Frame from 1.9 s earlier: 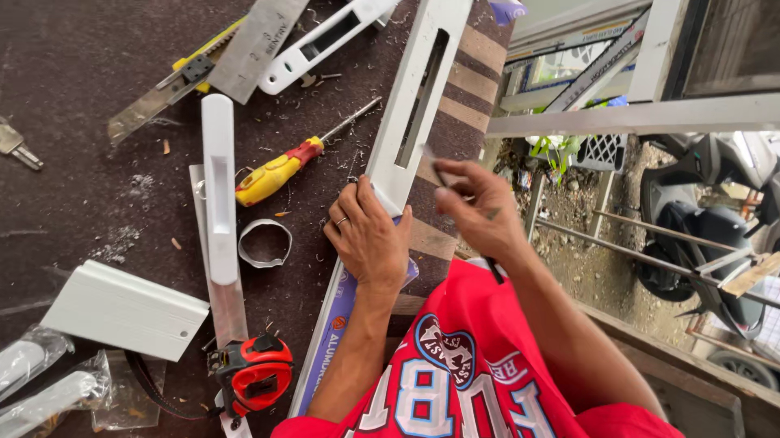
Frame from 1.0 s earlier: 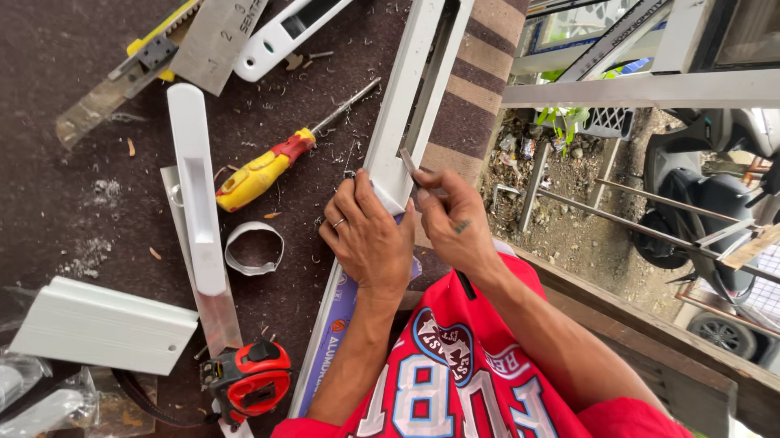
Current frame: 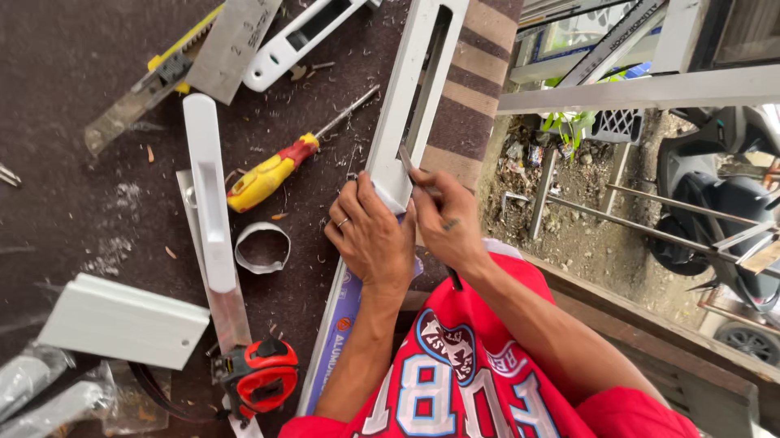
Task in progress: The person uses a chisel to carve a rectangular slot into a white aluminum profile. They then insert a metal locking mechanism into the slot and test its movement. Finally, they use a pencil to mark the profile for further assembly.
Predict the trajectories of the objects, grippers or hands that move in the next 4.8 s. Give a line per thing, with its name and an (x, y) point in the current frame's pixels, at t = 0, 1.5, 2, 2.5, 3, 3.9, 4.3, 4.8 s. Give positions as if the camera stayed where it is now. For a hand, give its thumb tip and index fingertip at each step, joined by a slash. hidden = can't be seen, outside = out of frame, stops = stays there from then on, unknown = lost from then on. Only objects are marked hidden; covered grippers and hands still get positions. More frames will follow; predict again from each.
dark flat metal file: (430, 218) (438, 208) (433, 209) (432, 206) (435, 206) (430, 213) (434, 208) (458, 194)
right hand: (417, 190)/(412, 176) (422, 183)/(414, 176) (416, 180)/(408, 166) (414, 176)/(409, 162) (417, 173)/(411, 163) (415, 189)/(411, 172) (415, 179)/(409, 163) (440, 166)/(431, 155)

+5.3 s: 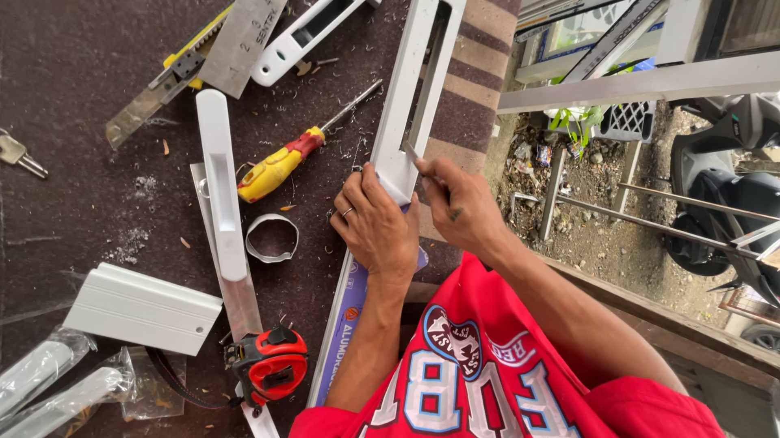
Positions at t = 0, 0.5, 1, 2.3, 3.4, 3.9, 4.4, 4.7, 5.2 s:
dark flat metal file: (441, 198) (447, 208) (451, 209) (445, 201) (516, 154) (515, 152) (511, 145) (516, 154) (516, 148)
left hand: (413, 200)/(367, 166) (414, 202)/(368, 168) (415, 202)/(371, 170) (420, 201)/(374, 168) (438, 209)/(401, 185) (445, 204)/(400, 192) (442, 206)/(398, 192) (440, 207)/(394, 196) (440, 209)/(394, 198)
right hand: (427, 181)/(421, 166) (425, 182)/(420, 170) (429, 182)/(422, 170) (426, 171)/(423, 162) (487, 157)/(476, 157) (472, 171)/(465, 170) (470, 170)/(460, 168) (494, 171)/(482, 175) (476, 171)/(475, 167)

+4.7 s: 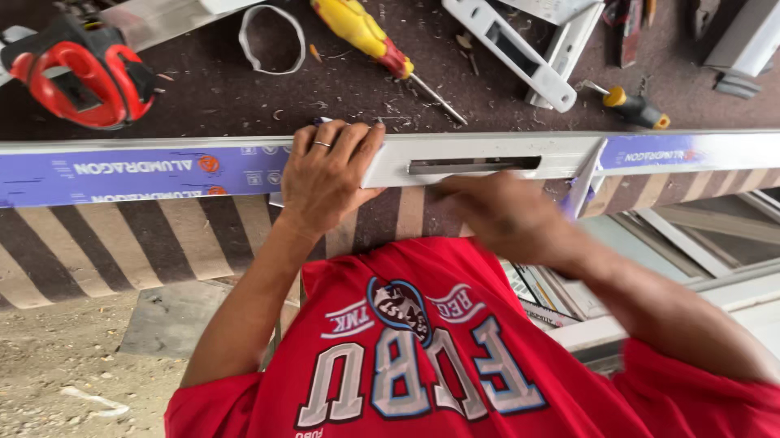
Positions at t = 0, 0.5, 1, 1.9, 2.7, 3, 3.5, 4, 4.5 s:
dark flat metal file: (478, 217) (477, 218) (472, 201) (463, 201) (470, 210) (461, 218) (459, 208) stops
right hand: (455, 206)/(440, 203) (440, 196)/(437, 198) (428, 183)/(431, 188) (416, 181)/(413, 178) (426, 188)/(431, 197) (422, 187)/(433, 199) (416, 179)/(421, 187) (415, 176)/(421, 188) (420, 178)/(410, 169)

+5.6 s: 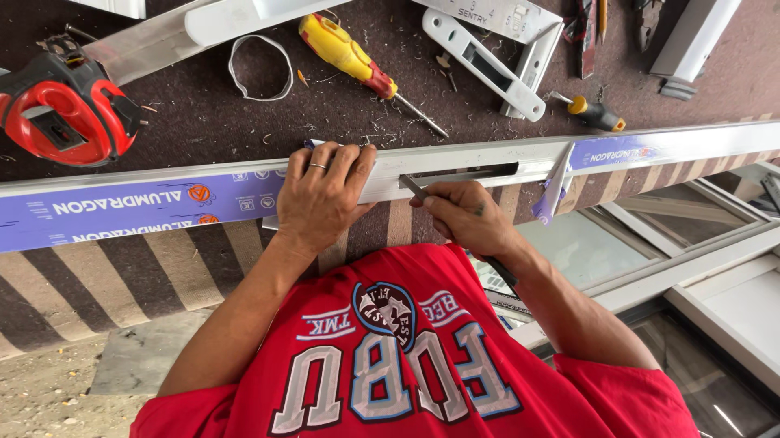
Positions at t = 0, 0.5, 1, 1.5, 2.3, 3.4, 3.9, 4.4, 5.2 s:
dark flat metal file: (458, 229) (455, 232) (447, 232) (452, 225) (522, 180) (644, 29) stops
white recessed pull handle: (262, 15) (262, 15) (262, 15) (262, 15) (262, 15) (262, 15) (468, 149) (479, 211) (506, 188)
left hand: (373, 199)/(370, 147) (368, 195)/(371, 144) (366, 202)/(367, 143) (368, 196)/(368, 142) (370, 205)/(374, 138) (394, 226)/(385, 214) (403, 240)/(392, 228) (438, 195)/(415, 187) (438, 180)/(429, 178)
right hand: (428, 202)/(415, 208) (421, 200)/(421, 210) (413, 201)/(420, 212) (415, 198)/(418, 212) (499, 172)/(486, 156) (475, 85)/(471, 56) (506, 117)/(508, 92) (514, 203)/(515, 185) (555, 181)/(558, 149)

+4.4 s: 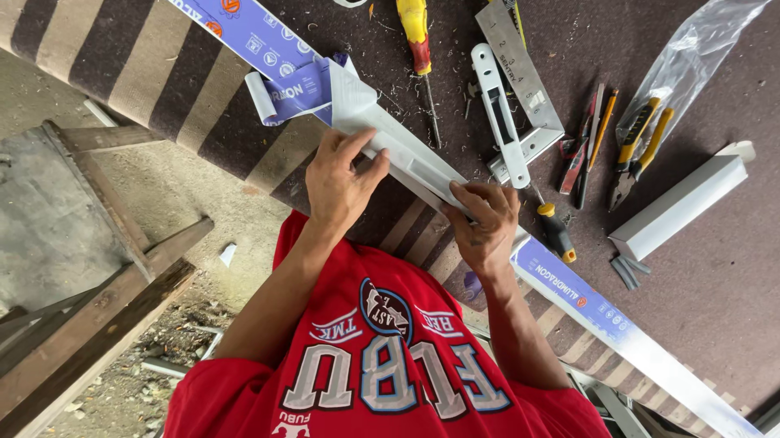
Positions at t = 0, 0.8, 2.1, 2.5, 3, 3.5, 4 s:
white recessed pull handle: (414, 164) (423, 176) (520, 66) (568, 66) stops
white slotted lock mechanism: (500, 116) (500, 116) (500, 116) (512, 88) (444, 149) (430, 171) (430, 167)
left hand: (385, 153)/(371, 132) (393, 138)/(388, 129) (336, 134)/(346, 144) (368, 162)/(366, 131) (371, 150)/(379, 115) (384, 142)/(375, 129) (389, 139)/(378, 135)
right hand: (441, 209)/(452, 188) (483, 214)/(498, 189) (545, 135)/(560, 121) (496, 123)/(524, 87) (451, 189)/(464, 160) (453, 211)/(463, 182) (454, 206)/(461, 179)

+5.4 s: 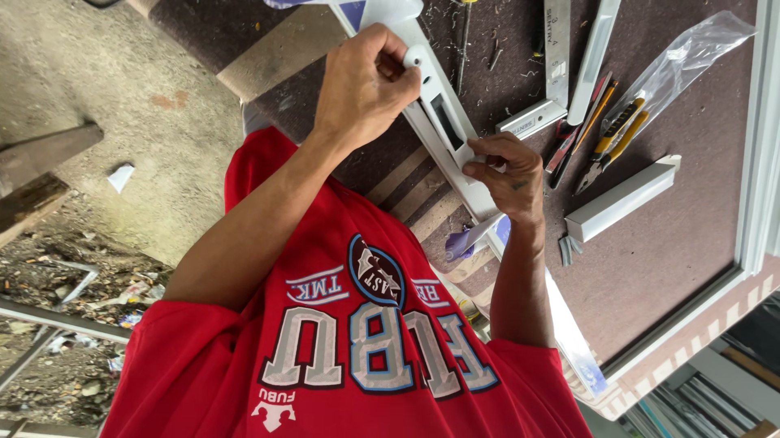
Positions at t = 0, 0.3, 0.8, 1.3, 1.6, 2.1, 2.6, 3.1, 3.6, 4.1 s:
white slotted lock mechanism: (444, 117) (449, 121) (448, 127) (468, 128) (454, 132) (441, 142) (446, 128) (450, 122) (449, 124) (519, 85)
left hand: (414, 66)/(404, 63) (423, 64)/(416, 64) (402, 84)/(427, 75) (355, 85)/(367, 91) (358, 124)/(364, 111) (368, 118)/(368, 98) (420, 84)/(415, 69) (422, 76)/(412, 67) (420, 74)/(409, 66) (216, 112)/(198, 85)
right hand: (461, 170)/(471, 144) (459, 172)/(471, 144) (484, 190)/(475, 160) (491, 182)/(484, 159) (464, 174)/(480, 149) (452, 181)/(466, 153) (466, 168)/(471, 146) (477, 161)/(477, 140) (467, 160)/(476, 136) (517, 128)/(530, 104)

